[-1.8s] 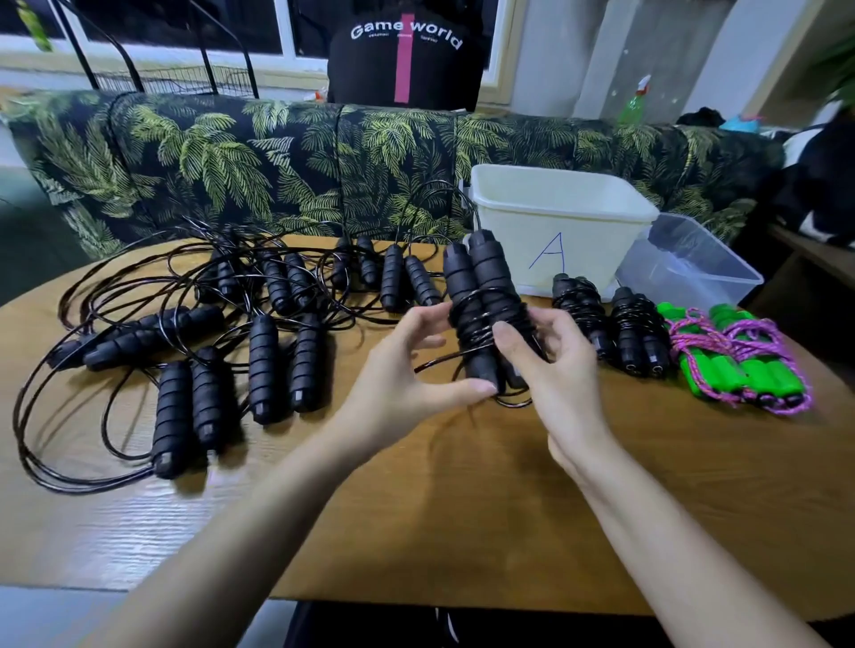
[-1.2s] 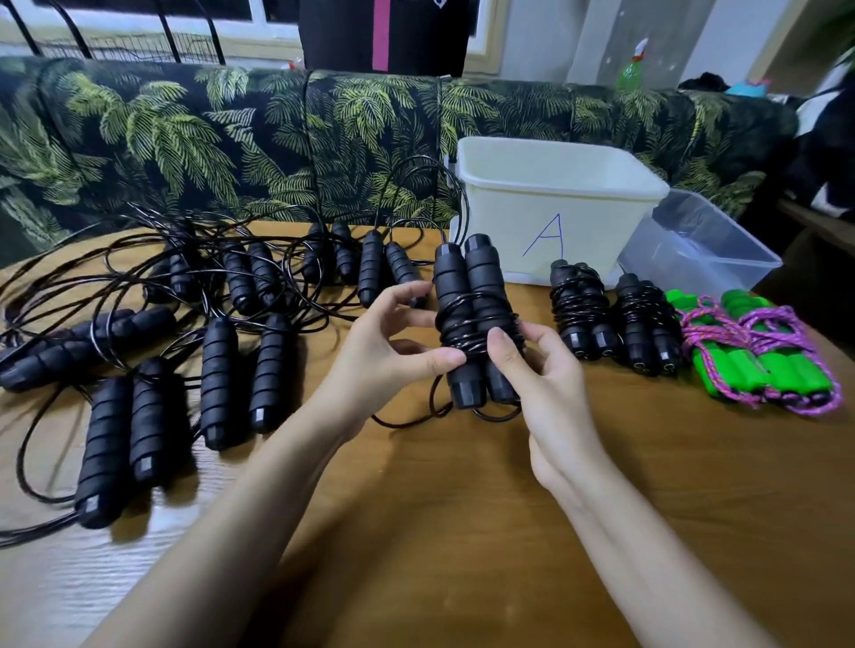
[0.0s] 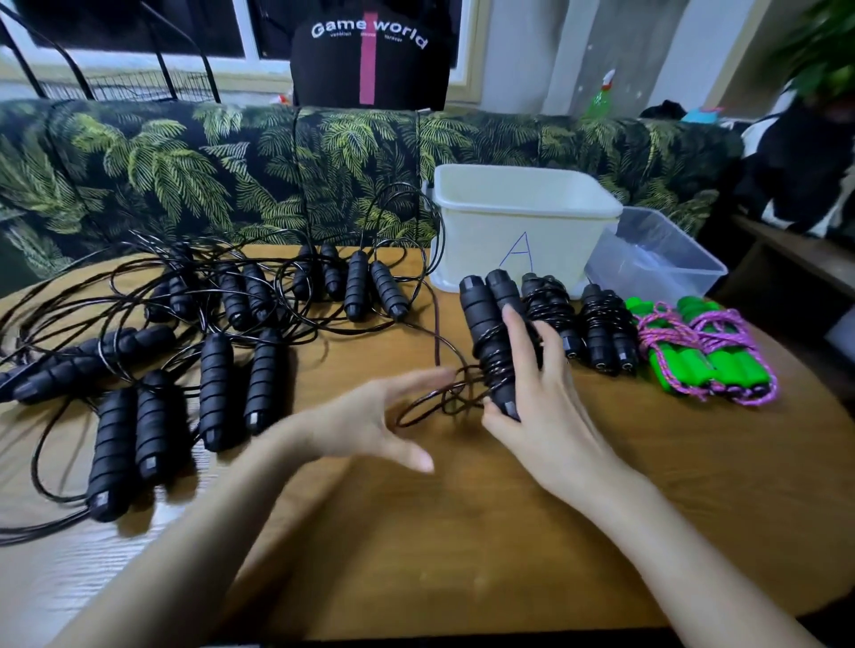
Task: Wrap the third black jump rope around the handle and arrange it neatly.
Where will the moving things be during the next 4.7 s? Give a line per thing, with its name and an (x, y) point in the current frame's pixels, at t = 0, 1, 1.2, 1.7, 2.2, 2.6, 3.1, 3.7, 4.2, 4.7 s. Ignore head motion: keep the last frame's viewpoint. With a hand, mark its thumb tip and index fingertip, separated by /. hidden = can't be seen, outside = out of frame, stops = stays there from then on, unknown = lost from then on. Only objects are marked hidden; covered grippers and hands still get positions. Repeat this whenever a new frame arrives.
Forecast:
black jump rope with foam handles: (498, 342) (522, 407) (510, 401) (488, 395) (474, 371) (441, 326) (433, 348) (428, 346) (442, 347) (437, 340)
left hand: (440, 475)/(462, 372) (368, 468)/(374, 391) (396, 575)/(444, 436) (455, 446)/(462, 416) (437, 375)/(435, 366) (426, 316)/(438, 309) (424, 344)/(410, 323) (411, 337)/(397, 322) (426, 360)/(421, 318) (415, 345)/(404, 307)
right hand: (479, 403)/(505, 304) (509, 461)/(529, 371) (498, 456)/(517, 364) (470, 449)/(496, 354) (455, 431)/(492, 334) (441, 360)/(456, 291) (428, 367)/(446, 301) (452, 357)/(452, 309) (407, 391)/(462, 316) (421, 380)/(451, 310)

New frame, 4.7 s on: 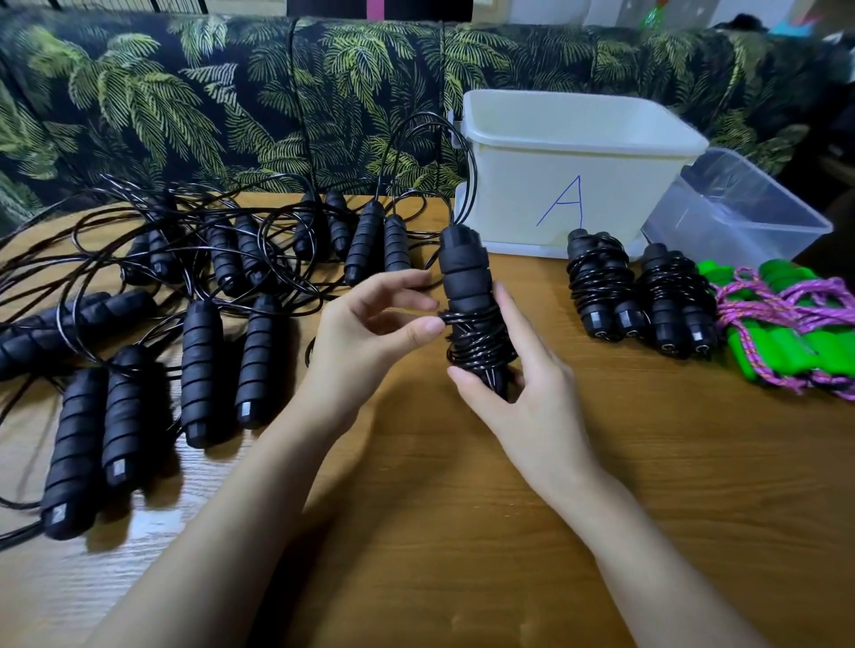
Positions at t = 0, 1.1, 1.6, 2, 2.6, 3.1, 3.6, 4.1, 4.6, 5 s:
black jump rope with foam handles: (474, 318) (471, 331) (472, 330) (483, 328) (457, 329) (457, 339) (459, 334) (483, 327) (467, 332) (459, 330)
left hand: (446, 325)/(432, 274) (445, 316)/(426, 283) (449, 322)/(429, 271) (477, 344)/(451, 276) (437, 320)/(439, 272) (450, 321)/(430, 298) (446, 313)/(420, 283) (471, 335)/(450, 299) (460, 328)/(458, 293) (453, 316)/(431, 320)
right hand: (453, 370)/(493, 278) (461, 359)/(493, 275) (494, 341)/(490, 280) (440, 388)/(500, 284) (447, 378)/(472, 287) (437, 376)/(482, 278) (478, 345)/(482, 279) (450, 374)/(506, 286) (439, 377)/(478, 288) (433, 382)/(473, 285)

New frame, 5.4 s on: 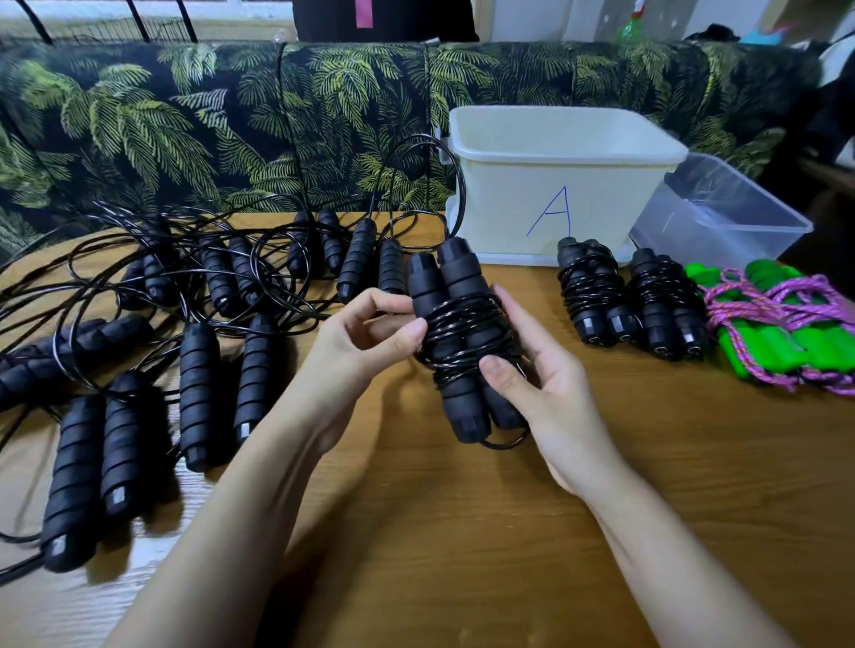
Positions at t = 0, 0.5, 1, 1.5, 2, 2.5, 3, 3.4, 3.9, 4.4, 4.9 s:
black jump rope with foam handles: (465, 339) (460, 332) (477, 331) (459, 340) (467, 345) (452, 347) (467, 342) (494, 339) (493, 336) (506, 332) (479, 335)
left hand: (432, 327)/(415, 312) (447, 328)/(418, 321) (444, 338)/(437, 316) (448, 334)/(434, 299) (428, 326)/(421, 306) (431, 321)/(405, 300) (454, 339)/(428, 310) (444, 344)/(447, 307) (405, 318)/(407, 266) (461, 363)/(441, 295) (431, 337)/(429, 332)
right hand: (475, 360)/(490, 286) (444, 373)/(470, 289) (450, 379)/(476, 301) (451, 375)/(454, 303) (461, 377)/(479, 288) (467, 357)/(461, 291) (441, 390)/(471, 296) (460, 379)/(500, 287) (457, 371)/(500, 284) (478, 370)/(513, 280) (453, 385)/(478, 289)

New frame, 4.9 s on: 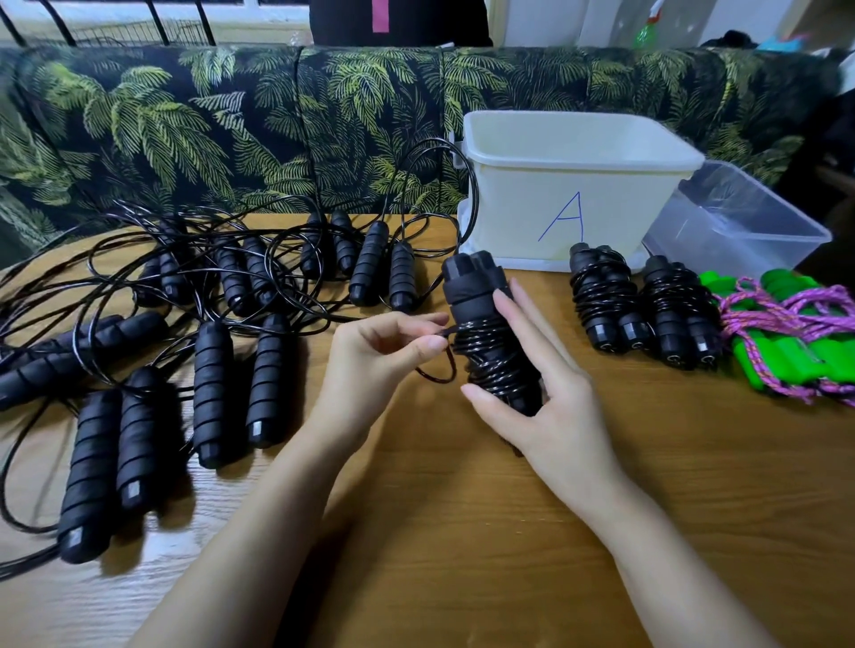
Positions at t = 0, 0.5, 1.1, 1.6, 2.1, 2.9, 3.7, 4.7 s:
black jump rope with foam handles: (492, 339) (486, 348) (478, 342) (477, 354) (472, 351) (443, 370) (471, 362) (513, 296)
left hand: (443, 340)/(441, 336) (455, 336)/(446, 293) (478, 360)/(464, 305) (440, 326)/(456, 296) (450, 327)/(455, 308) (404, 283)/(394, 335) (437, 305)/(424, 294) (403, 314)/(399, 289)
right hand: (465, 389)/(491, 294) (480, 375)/(490, 288) (454, 426)/(483, 307) (449, 412)/(477, 306) (443, 404)/(467, 299) (457, 421)/(448, 338) (465, 406)/(481, 310) (484, 322)/(518, 251)

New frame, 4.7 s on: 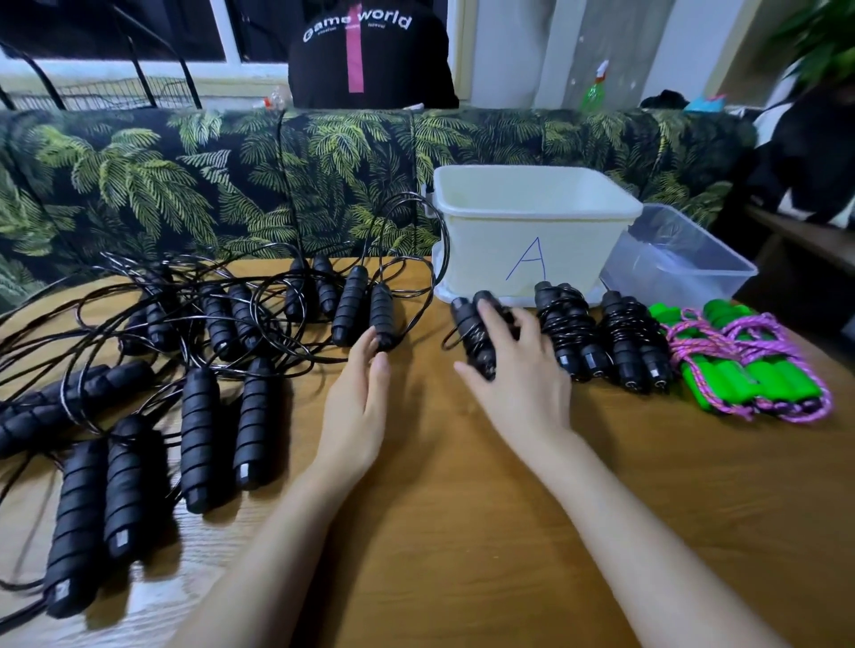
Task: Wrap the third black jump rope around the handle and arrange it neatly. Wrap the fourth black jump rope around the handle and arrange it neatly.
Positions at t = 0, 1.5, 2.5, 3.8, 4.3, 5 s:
black jump rope with foam handles: (481, 334) (513, 338) stops
black jump rope with foam handles: (365, 310) (371, 319) (372, 505) (389, 479) (411, 445) (407, 451)
left hand: (381, 355)/(378, 331) (367, 329)/(341, 315) (341, 543)/(373, 462) (368, 504)/(377, 453) (392, 468)/(398, 421) (427, 518)/(402, 412)
right hand: (457, 358)/(484, 294) (383, 333)/(399, 315) (458, 497)/(478, 495) (520, 483)/(558, 473) (484, 561)/(522, 556) (356, 630)/(377, 610)

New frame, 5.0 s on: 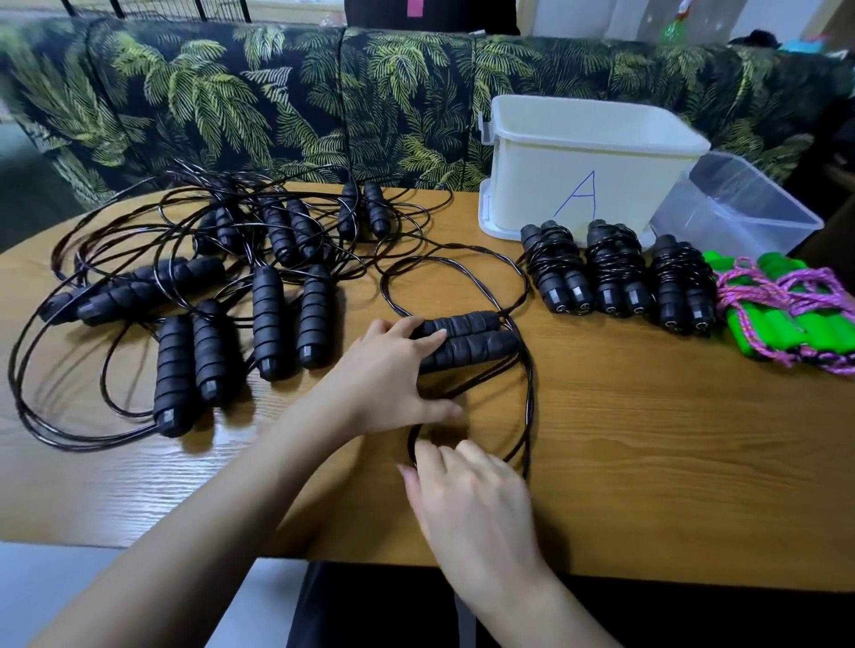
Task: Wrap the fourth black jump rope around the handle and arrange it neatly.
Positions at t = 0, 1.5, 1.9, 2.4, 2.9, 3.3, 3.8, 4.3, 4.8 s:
black jump rope with foam handles: (454, 342) (477, 370) (442, 343) (455, 310) (478, 328) (428, 286) (410, 289) (427, 340) (473, 393)
left hand: (463, 407)/(446, 320) (445, 394)/(451, 316) (408, 359)/(389, 298) (434, 351)/(402, 273) (503, 372)/(466, 326) (435, 321)/(396, 253) (418, 323)/(380, 254) (436, 376)/(411, 301) (462, 442)/(438, 362)
right hand: (398, 482)/(416, 469) (564, 307)/(577, 343) (472, 284)/(490, 331) (471, 388)/(473, 424) (484, 376)/(481, 404) (523, 395)/(545, 396) (574, 369)/(574, 380) (563, 331)/(555, 352) (512, 287)/(505, 308)

